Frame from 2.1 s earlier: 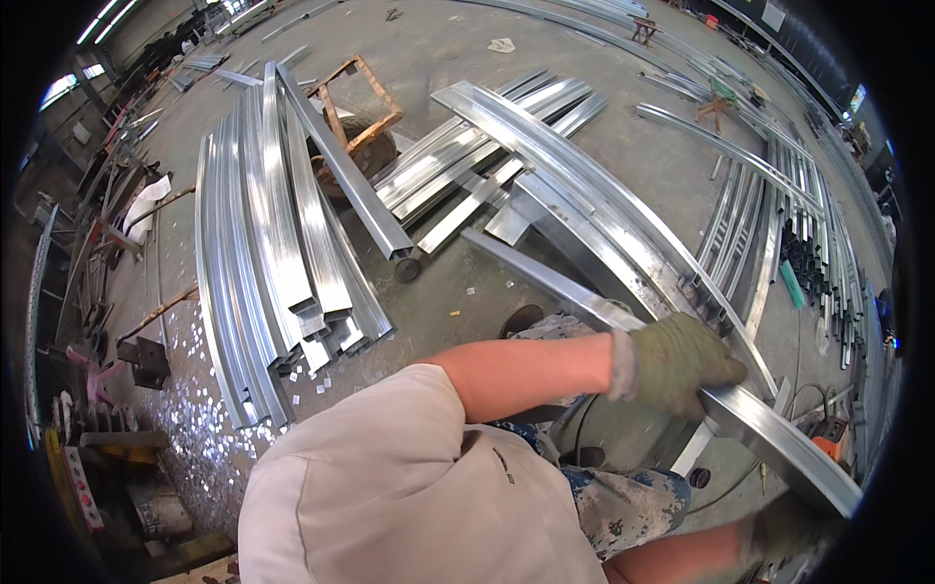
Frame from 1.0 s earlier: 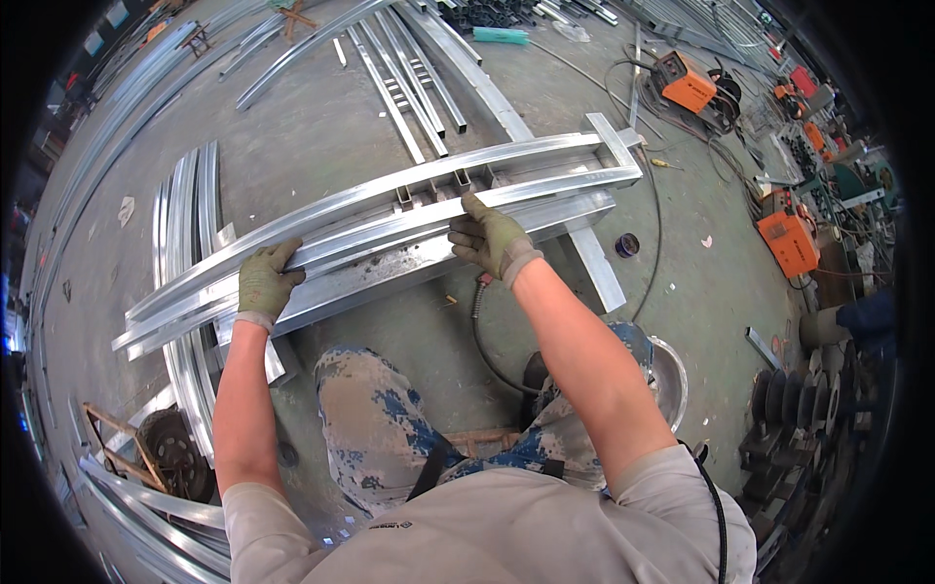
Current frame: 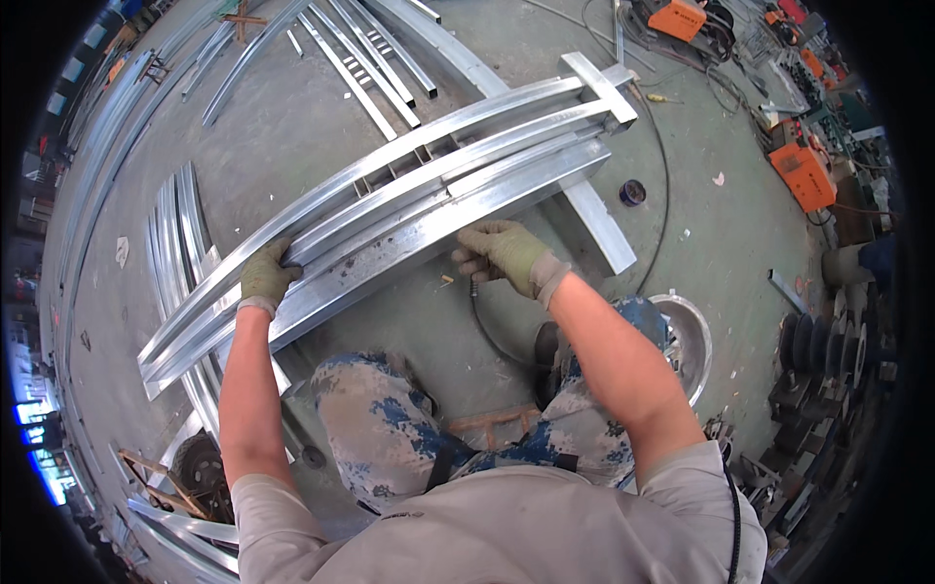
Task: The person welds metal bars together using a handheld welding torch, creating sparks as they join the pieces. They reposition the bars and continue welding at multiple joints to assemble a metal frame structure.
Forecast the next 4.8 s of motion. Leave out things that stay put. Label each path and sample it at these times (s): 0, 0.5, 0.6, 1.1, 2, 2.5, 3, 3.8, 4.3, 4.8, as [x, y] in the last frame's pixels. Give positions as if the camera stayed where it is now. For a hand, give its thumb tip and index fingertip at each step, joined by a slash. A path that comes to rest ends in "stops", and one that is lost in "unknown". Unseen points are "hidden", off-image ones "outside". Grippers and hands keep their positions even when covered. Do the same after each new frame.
long galvanized steel tube: [383, 199] [389, 198] [389, 199] [391, 194] [380, 193] [399, 169] [402, 155] [415, 148] [377, 214] [377, 214]
short steel spacer piece: hidden hidden hidden hidden hidden hidden hidden [621, 370] [702, 324] [542, 299]
short steel spacer piece: hidden hidden hidden hidden hidden hidden hidden hidden [681, 314] [530, 302]
short steel spacer piece: hidden hidden hidden hidden hidden hidden hidden hidden [675, 315] [524, 307]
left hand: [299, 272]/[291, 238] [305, 271]/[300, 238] [302, 273]/[300, 239] [321, 259]/[309, 221] [311, 212]/[285, 191] [309, 251]/[305, 240] [312, 250]/[308, 239] [325, 247]/[320, 233] [591, 277]/[575, 234] [549, 275]/[550, 253]
right hand: [462, 231]/[460, 238] [436, 243]/[433, 250] [433, 247]/[429, 254] [430, 254]/[427, 259] [460, 264]/[457, 253] [703, 252]/[686, 240] [627, 368]/[645, 374] [612, 360]/[620, 365] [691, 315]/[693, 293] [528, 320]/[546, 266]

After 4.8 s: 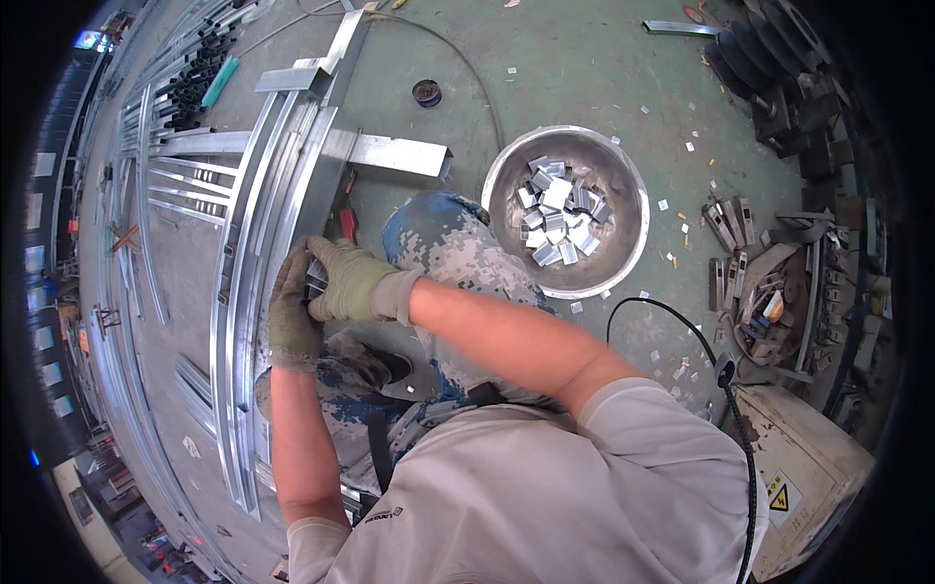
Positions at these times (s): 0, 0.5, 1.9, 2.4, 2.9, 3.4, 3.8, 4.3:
short steel spacer piece: [314, 277] [296, 295] [246, 203] [241, 212] [248, 208] [239, 217] stops
short steel spacer piece: [314, 285] [302, 304] [253, 253] [254, 246] [251, 247] [253, 248] [248, 251] [255, 213]
short steel spacer piece: [313, 292] [304, 317] [266, 270] [267, 266] [269, 266] [270, 265] hidden hidden
left hand: [301, 259]/[306, 239] [286, 277]/[299, 258] [237, 253]/[242, 239] [238, 246]/[244, 230] [234, 245]/[240, 231] [238, 251]/[244, 240] [237, 257]/[246, 245] [234, 261]/[249, 250]
right hand: [315, 300]/[311, 249] [296, 273]/[310, 264] [258, 196]/[273, 186] [257, 206]/[274, 200] [265, 199]/[284, 191] [250, 172]/[263, 178] [248, 250]/[266, 248] [249, 217]/[262, 211]

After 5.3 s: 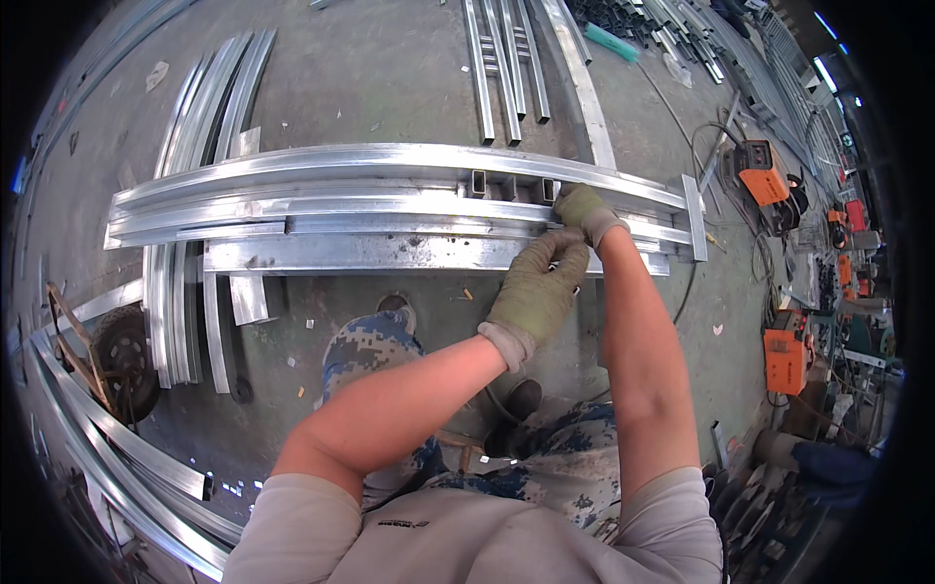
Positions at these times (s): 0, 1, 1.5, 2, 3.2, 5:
short steel spacer piece: hidden hidden hidden hidden [585, 453] [506, 174]
left hand: [582, 244]/[582, 238] [558, 223]/[548, 213] [578, 235]/[562, 215] [582, 242]/[572, 228] [540, 229]/[533, 211] [587, 283]/[599, 247]
right hand: [556, 207]/[557, 202] [535, 175]/[547, 174] [519, 174]/[541, 175] [526, 191]/[528, 180] [583, 437]/[586, 441] [502, 181]/[523, 166]

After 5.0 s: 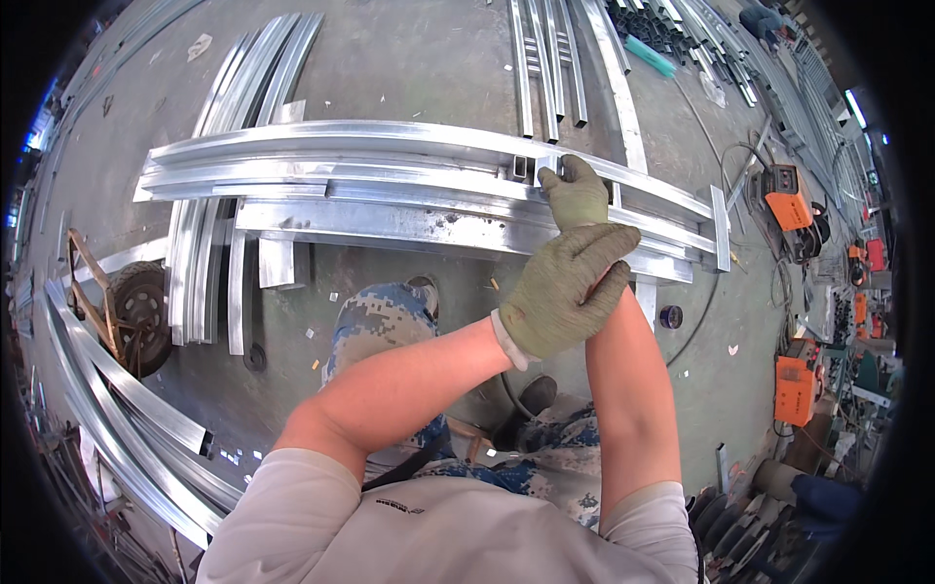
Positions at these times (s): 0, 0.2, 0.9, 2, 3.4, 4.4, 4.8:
short steel spacer piece: [548, 168] [542, 164] [538, 163] [529, 173] stops
red-handled welding torch: [543, 280] [543, 280] [543, 280] [543, 280] [534, 285] [558, 300] [541, 322]
left hand: [620, 269]/[634, 235] [626, 272]/[639, 236] [639, 268]/[646, 232] [620, 239]/[624, 214] [586, 371]/[593, 345] [562, 334]/[528, 337] [550, 374]/[547, 369]
right hand: [544, 175]/[564, 164] [537, 163]/[559, 152] [536, 161]/[552, 156] [548, 192]/[548, 174] [495, 300]/[501, 298] [552, 347]/[551, 332] [525, 397]/[524, 375]

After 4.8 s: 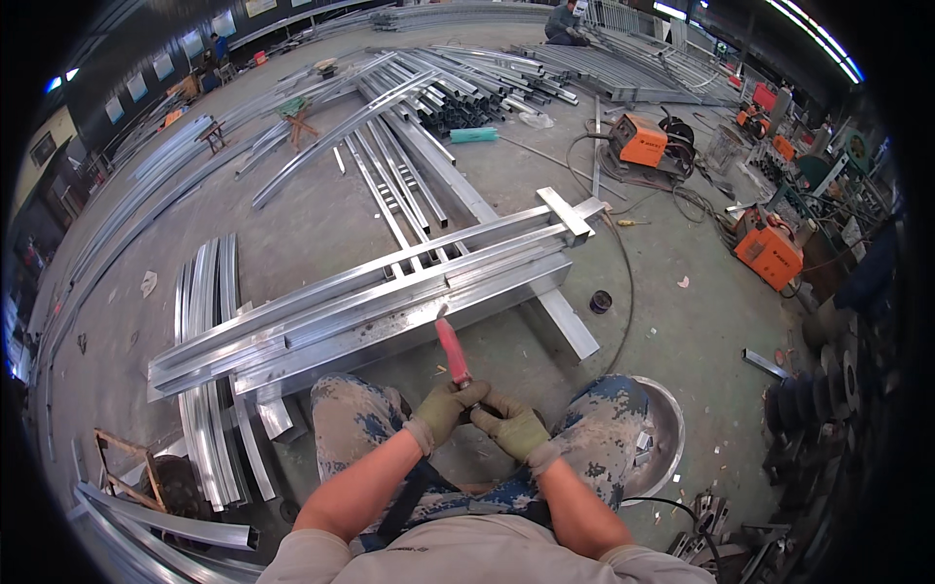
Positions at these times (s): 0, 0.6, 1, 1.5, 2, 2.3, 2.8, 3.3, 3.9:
red-handled welding torch: [453, 352] [504, 344] [512, 322] [513, 297] [506, 269] [500, 271] stops
left hand: [482, 381]/[487, 385] [505, 424]/[499, 407] [523, 420]/[521, 405] [507, 381]/[495, 365] [441, 264]/[417, 240] [451, 262]/[428, 238] [468, 258]/[439, 241] stops
right hand: [477, 408]/[471, 398] [481, 377]/[493, 347] [495, 359]/[512, 308] [511, 299]/[509, 298] [512, 266]/[504, 281] [500, 266]/[493, 284] stops

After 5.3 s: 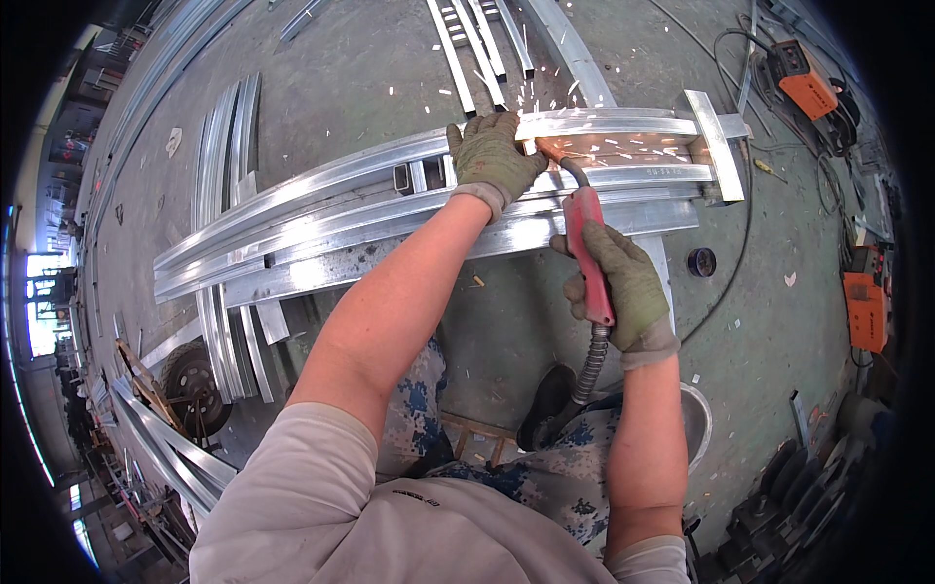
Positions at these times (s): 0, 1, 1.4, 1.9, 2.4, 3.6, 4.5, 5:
red-handled welding torch: [587, 245] [598, 246] [573, 253] [561, 254] [560, 251] [570, 250] [544, 259] [522, 257]
left hand: [543, 158]/[512, 120] [546, 164]/[510, 118] [517, 164]/[482, 118] [515, 159]/[484, 120] [511, 160]/[485, 117] [516, 162]/[490, 122] [478, 180]/[447, 131] [475, 169]/[445, 129]
right hand: [593, 224]/[578, 226] [602, 223]/[586, 223] [578, 231]/[561, 234] [560, 231]/[550, 230] [559, 229]/[547, 230] [568, 227]/[559, 229] [542, 238]/[531, 240] [517, 232]/[511, 236]

